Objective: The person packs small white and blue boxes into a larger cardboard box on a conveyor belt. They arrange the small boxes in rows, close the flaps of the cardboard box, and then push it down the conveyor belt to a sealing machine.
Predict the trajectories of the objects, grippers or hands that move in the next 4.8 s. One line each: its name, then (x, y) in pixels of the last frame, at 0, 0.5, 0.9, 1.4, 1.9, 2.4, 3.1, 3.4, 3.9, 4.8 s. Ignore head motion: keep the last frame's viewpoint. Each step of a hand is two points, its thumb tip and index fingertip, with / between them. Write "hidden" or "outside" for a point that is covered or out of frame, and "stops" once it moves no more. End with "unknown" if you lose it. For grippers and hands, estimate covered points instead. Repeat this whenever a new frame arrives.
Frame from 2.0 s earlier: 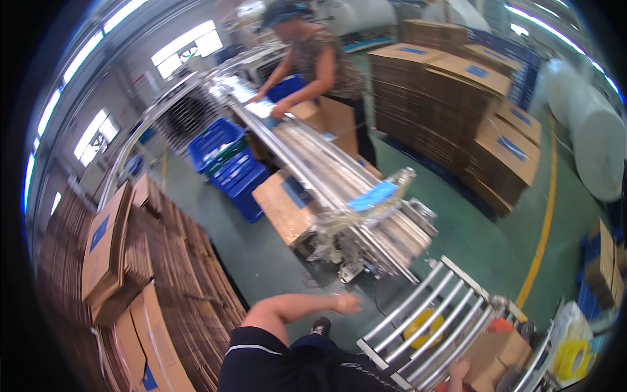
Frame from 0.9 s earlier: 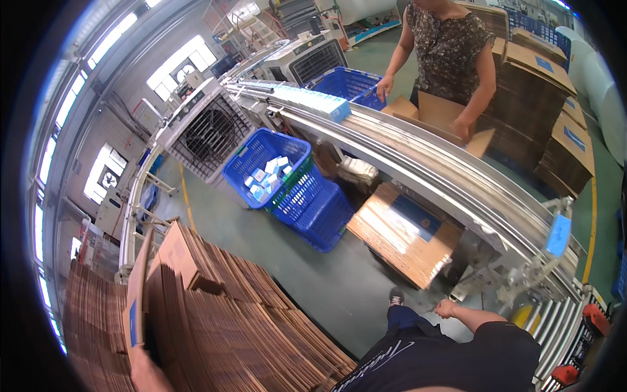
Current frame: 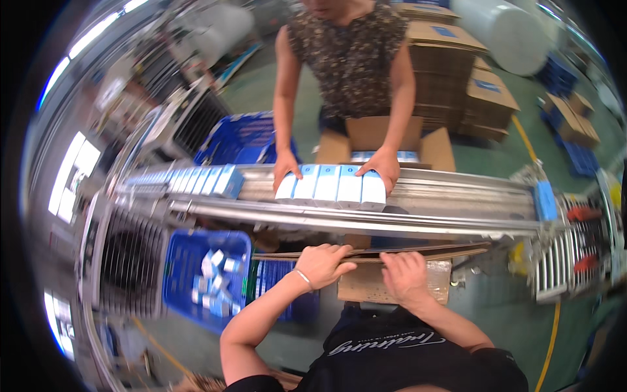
brown cardboard box with blue label: (367, 255) (373, 266) (406, 278) (387, 288) (348, 271) (384, 274) (400, 276) (397, 278) (401, 271) (403, 271)
left hand: (351, 264)/(348, 250) (329, 203)/(320, 204) (351, 218)/(348, 192) (357, 287)/(364, 273) (307, 263)/(308, 251) (315, 262)/(321, 265) (328, 267)/(328, 262) (356, 260)/(333, 257) (361, 261)/(357, 259) (359, 272)/(349, 264)
right hand: (388, 270)/(386, 254) (419, 332)/(414, 325) (448, 275)/(465, 246) (409, 348)/(408, 327) (435, 263)/(442, 254) (358, 312)/(372, 282) (473, 273)/(476, 265) (457, 270)/(463, 263) (453, 270)/(459, 261) (448, 271)/(456, 262)

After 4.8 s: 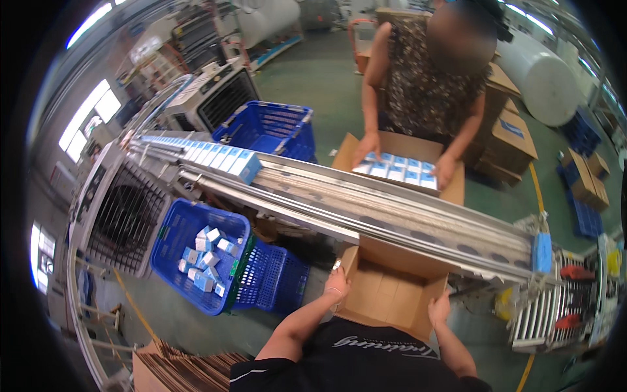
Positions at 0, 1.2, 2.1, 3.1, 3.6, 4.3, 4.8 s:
row of five white and blue boxes: hidden (291, 149) (291, 149) (339, 176) (420, 193) (377, 307) (380, 308)
left hand: (349, 280)/(341, 271) (345, 280)/(338, 269) (348, 282)/(341, 271) (306, 181)/(285, 176) (371, 222)/(350, 190) (359, 310)/(350, 295) (364, 315)/(362, 303)
right hand: (434, 299)/(444, 292) (430, 300)/(440, 295) (427, 230)/(429, 221) (414, 229)/(421, 224) (448, 239)/(476, 223) (395, 324)/(410, 313) (389, 321)/(392, 310)

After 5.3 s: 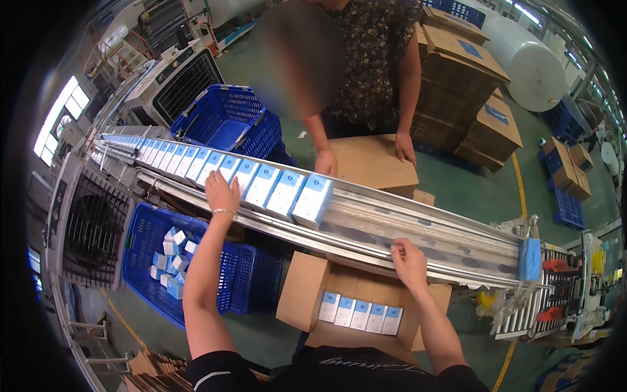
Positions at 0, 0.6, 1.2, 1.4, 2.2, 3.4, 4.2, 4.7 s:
row of five white and blue boxes: (269, 188) (382, 213) (374, 291) (368, 285) stops
row of five white and blue boxes: hidden (239, 175) (239, 175) (239, 175) (270, 184) (367, 315) (363, 318) (363, 318)
row of five white and blue boxes: hidden hidden hidden hidden hidden (243, 173) (258, 179) (365, 203)
left hand: (234, 178)/(218, 172) (345, 209)/(321, 193) (341, 299)/(320, 281) (344, 289)/(326, 273) (269, 192)/(260, 184) (331, 322)/(324, 299) (250, 189)/(240, 177) (336, 204)/(308, 186)
right hand: (394, 248)/(397, 243) (408, 225)/(428, 215) (397, 305)/(423, 293) (381, 300)/(409, 291) (395, 252)/(394, 245) (404, 329)/(428, 307) (416, 247)/(416, 244) (395, 220)/(419, 215)

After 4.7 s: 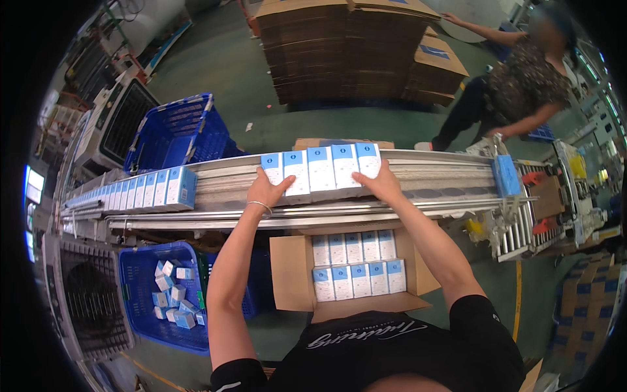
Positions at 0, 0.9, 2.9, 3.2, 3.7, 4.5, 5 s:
row of five white and blue boxes: (320, 170) (357, 247) (354, 248) (354, 248) (354, 248) (354, 248) hidden
row of five white and blue boxes: (160, 189) (160, 189) (365, 273) (360, 283) stops
row of five white and blue boxes: hidden hidden (159, 205) (159, 205) (159, 205) (324, 171) (368, 254)
left hand: (293, 180)/(262, 173) (329, 261)/(320, 248) (318, 297)/(314, 281) (329, 282)/(317, 269) (257, 220)/(248, 213) (297, 180)/(270, 172) (321, 267)/(304, 261)
right hand: (355, 176)/(378, 164) (383, 258)/(394, 242) (408, 287)/(415, 269) (403, 292)/(407, 280) (366, 199)/(366, 194) (369, 177)/(389, 160) (398, 261)/(412, 239)

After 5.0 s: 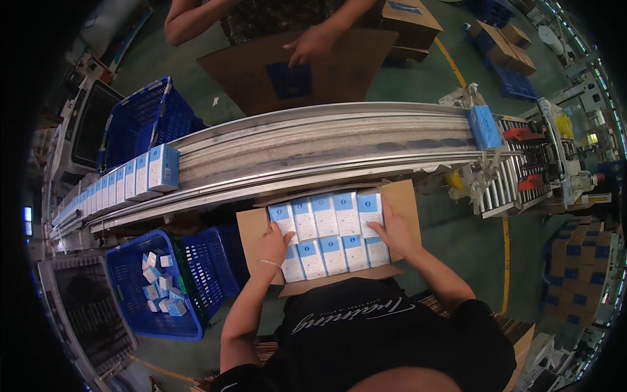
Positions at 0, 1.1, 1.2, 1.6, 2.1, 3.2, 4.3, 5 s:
brown cardboard box with blue label: (329, 237) (337, 243) (334, 243) (330, 230) (388, 228) (534, 153) (544, 164) hidden
row of five white and blue boxes: (326, 216) (339, 215) (339, 215) hidden hidden hidden hidden hidden
left hand: (292, 233)/(274, 228) (306, 213)/(311, 186) (309, 208)/(311, 179) (302, 241)/(307, 235) (308, 208)/(319, 208) (510, 154)/(497, 148) outside unknown
right hand: (370, 220)/(383, 196) (373, 249)/(378, 220) (360, 254)/(361, 224) (368, 217)/(386, 197) (433, 211)/(429, 216) (522, 154)/(529, 152) (461, 239)/(459, 236) (370, 259)/(369, 255)

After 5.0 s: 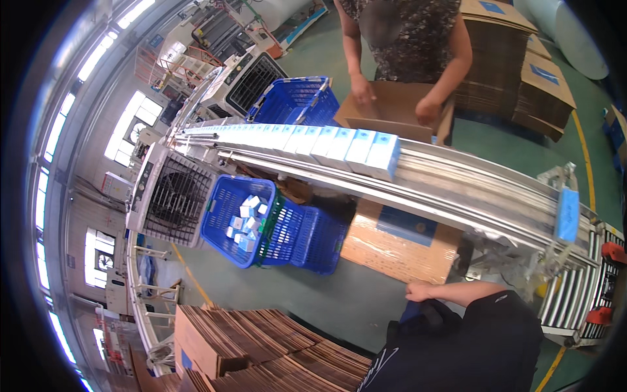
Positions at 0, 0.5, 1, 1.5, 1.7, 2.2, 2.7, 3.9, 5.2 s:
brown cardboard box with blue label: (239, 370) (275, 246) (353, 204) (352, 233) (350, 239) (366, 231) (372, 237) (330, 229) (394, 247)
left hand: outside (234, 287)/(235, 277) (338, 215)/(347, 201) (331, 235)/(331, 229) (333, 222)/(330, 217) (318, 172)/(308, 163) (375, 201)/(377, 191) (290, 199)/(293, 197) (349, 223)/(341, 211)
right hand: (408, 300)/(410, 296) (311, 247)/(300, 231) (358, 221)/(358, 198) (350, 275)/(345, 260) (355, 282)/(345, 267) (450, 252)/(467, 235) (393, 242)/(414, 217) (373, 258)/(383, 255) (456, 257)/(462, 255)

